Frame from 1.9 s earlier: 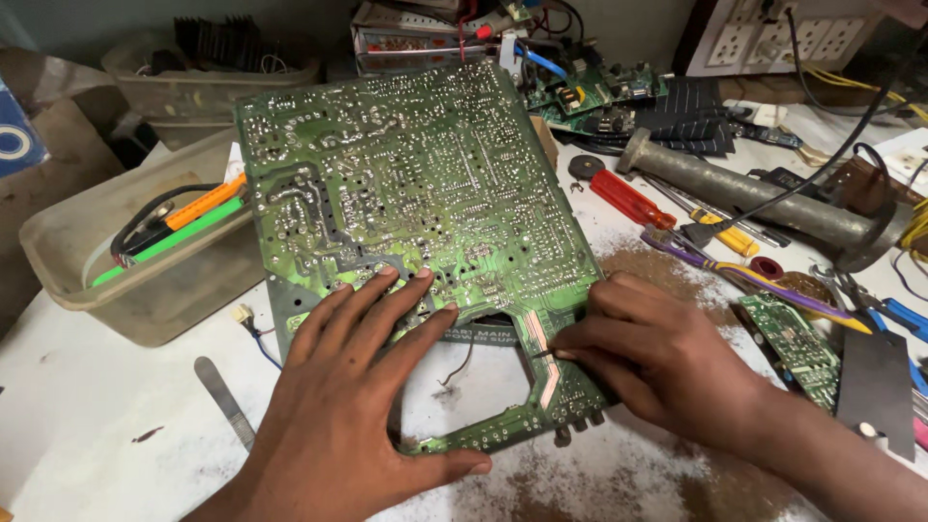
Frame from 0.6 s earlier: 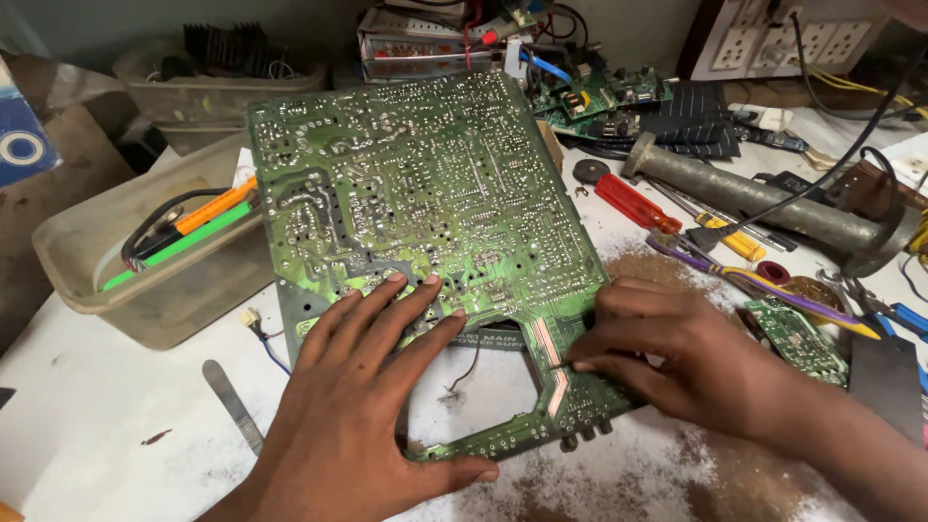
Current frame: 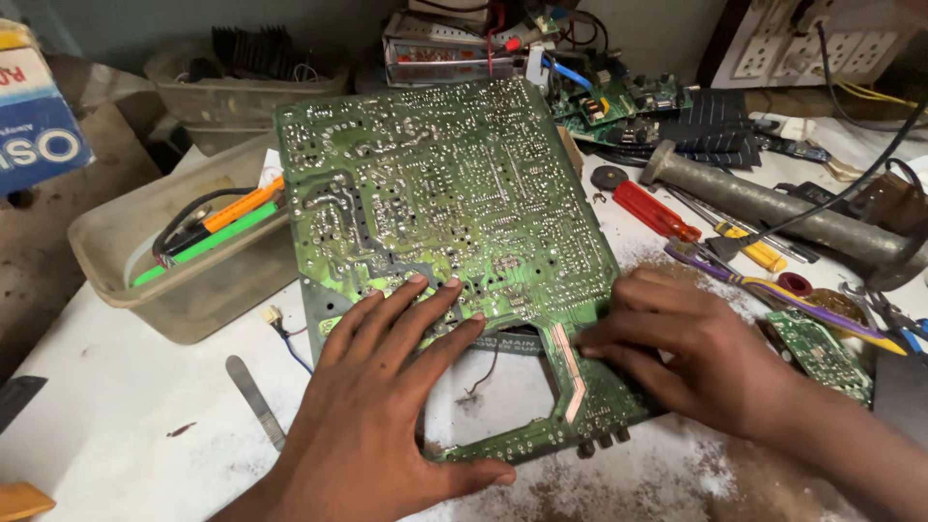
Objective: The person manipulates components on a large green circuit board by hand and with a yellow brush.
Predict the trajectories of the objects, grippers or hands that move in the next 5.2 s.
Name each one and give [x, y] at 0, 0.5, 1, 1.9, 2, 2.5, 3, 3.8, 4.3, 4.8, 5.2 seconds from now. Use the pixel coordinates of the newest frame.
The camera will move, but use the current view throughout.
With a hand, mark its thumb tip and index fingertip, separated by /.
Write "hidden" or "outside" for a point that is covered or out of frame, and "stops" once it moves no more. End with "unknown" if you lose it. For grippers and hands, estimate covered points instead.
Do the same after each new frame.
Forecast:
small metal scraper blade: [573, 345] [578, 365] [581, 369] [569, 352] [567, 347] [578, 387] [590, 351] [573, 414] [587, 393] [586, 405] [583, 426]
right hand: [601, 357]/[591, 340] [608, 386]/[585, 367] [607, 383]/[593, 362] [608, 365]/[589, 344] [609, 366]/[585, 340] [612, 403]/[589, 386] [606, 367]/[608, 351] [602, 439]/[603, 426] [608, 425]/[612, 411] [614, 433]/[611, 418] [599, 443]/[601, 437]

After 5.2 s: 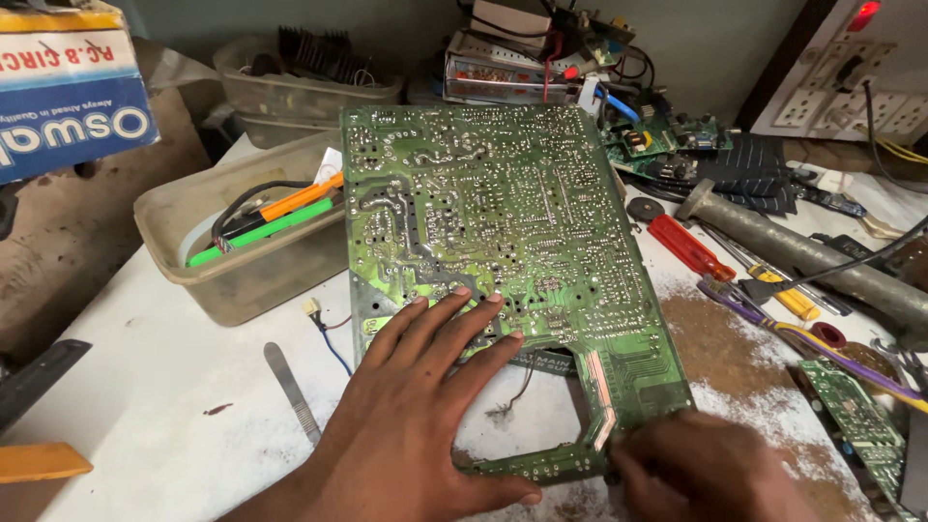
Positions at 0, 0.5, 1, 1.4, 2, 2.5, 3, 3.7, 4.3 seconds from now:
small metal scraper blade: [610, 448] [605, 427] [613, 414] [595, 447] [601, 446] [595, 444] [603, 434] [612, 430] [614, 429]
right hand: [626, 467]/[629, 462] [626, 458]/[627, 450] [635, 447]/[638, 436] [603, 473]/[612, 463] [620, 467]/[619, 454] [613, 470]/[615, 453] [624, 463]/[619, 439] [632, 462]/[648, 453] [641, 468]/[646, 450]

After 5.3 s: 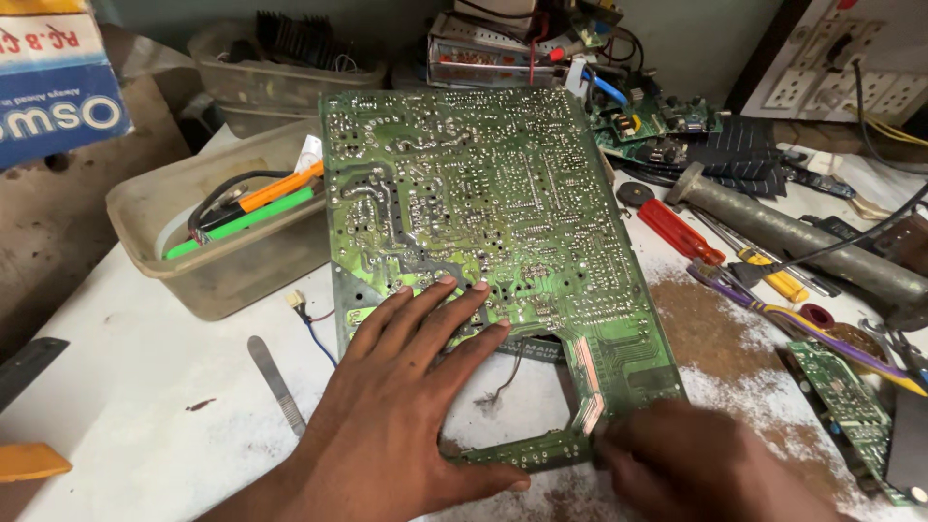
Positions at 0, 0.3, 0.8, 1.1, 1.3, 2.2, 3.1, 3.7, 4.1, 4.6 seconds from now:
small metal scraper blade: [596, 435] [594, 435] [608, 405] [609, 407] [606, 397] [607, 401] [598, 401] [619, 389] [596, 406] [581, 431]
left hand: [516, 486]/[498, 324] [518, 484]/[497, 326] [519, 487]/[498, 326] [518, 485]/[497, 324] [524, 489]/[501, 322] [524, 487]/[499, 320] [521, 486]/[501, 323] [501, 473]/[490, 333] [515, 484]/[491, 327] [512, 485]/[497, 327]
right hand: [615, 458]/[617, 448] [614, 456]/[622, 451] [629, 440]/[639, 432] [630, 447]/[637, 436] [633, 433]/[641, 422] [628, 436]/[629, 422] [618, 432]/[632, 430] [640, 414]/[637, 397] [623, 428]/[625, 417] [598, 447]/[599, 434]

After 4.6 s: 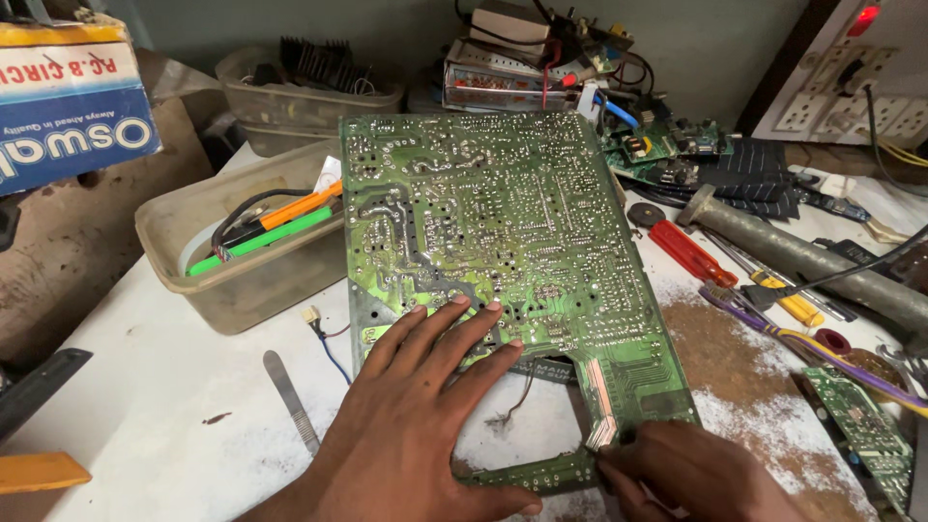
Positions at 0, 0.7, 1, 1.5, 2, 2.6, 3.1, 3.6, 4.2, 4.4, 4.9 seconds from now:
small metal scraper blade: [594, 454] [600, 451] [595, 446] [602, 427] [611, 434] [607, 433] [614, 430] [600, 447] [606, 432] [594, 449] [603, 424]
right hand: [612, 471]/[613, 457] [613, 475]/[616, 463] [614, 469]/[618, 457] [628, 462]/[624, 446] [626, 461]/[631, 459] [619, 458]/[627, 457] [633, 460]/[638, 450] [615, 469]/[617, 461] [628, 465]/[628, 448] [604, 473]/[609, 454] [635, 468]/[630, 444]

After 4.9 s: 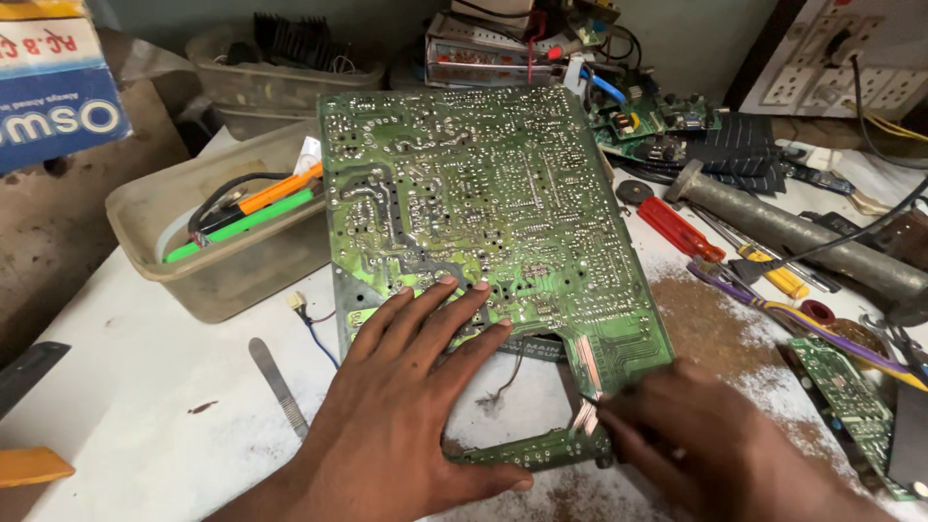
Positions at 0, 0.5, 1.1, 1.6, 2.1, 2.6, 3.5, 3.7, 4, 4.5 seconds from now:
small metal scraper blade: [593, 402] [593, 426] [596, 408] [597, 430] [589, 433] [590, 433] [598, 402] [594, 417] [599, 425] [588, 449]
right hand: [626, 444]/[620, 420] [612, 446]/[615, 439] [635, 450]/[632, 429] [614, 450]/[623, 441] [609, 463]/[622, 453] [603, 454]/[614, 449] [618, 429]/[622, 422] [612, 448]/[613, 437] [623, 450]/[623, 435] [620, 477]/[614, 460]

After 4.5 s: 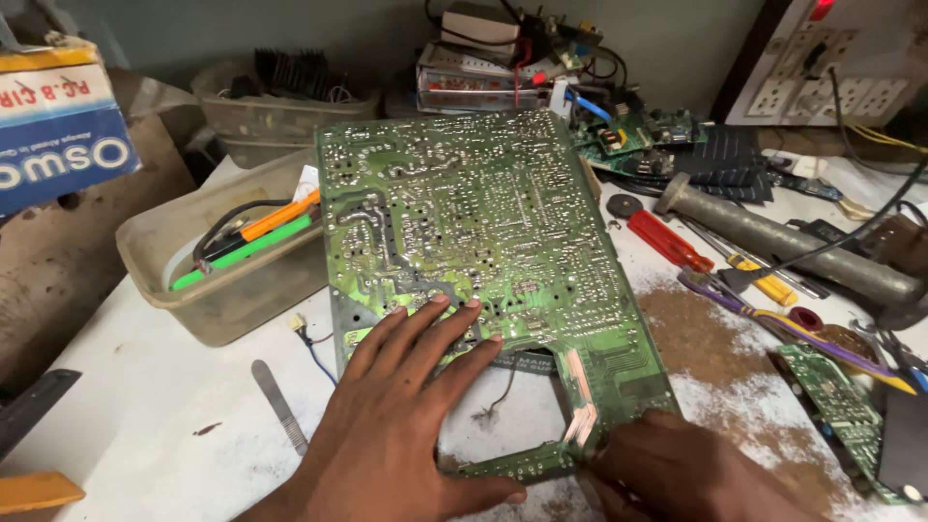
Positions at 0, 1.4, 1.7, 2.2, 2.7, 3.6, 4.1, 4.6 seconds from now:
purple and yellow toothbrush: [790, 328] [692, 360] [681, 456] [682, 431] [699, 393] [677, 489] [685, 395] [700, 373]
small metal scraper blade: [580, 461] hidden [736, 371] [736, 371] [736, 371] [736, 371] hidden hidden
right hand: [612, 488]/[606, 471] [732, 379]/[731, 387] [685, 467]/[700, 474] [693, 440]/[711, 455] [711, 400]/[711, 414] [696, 460]/[712, 464] [707, 407]/[714, 414] [725, 396]/[736, 420]

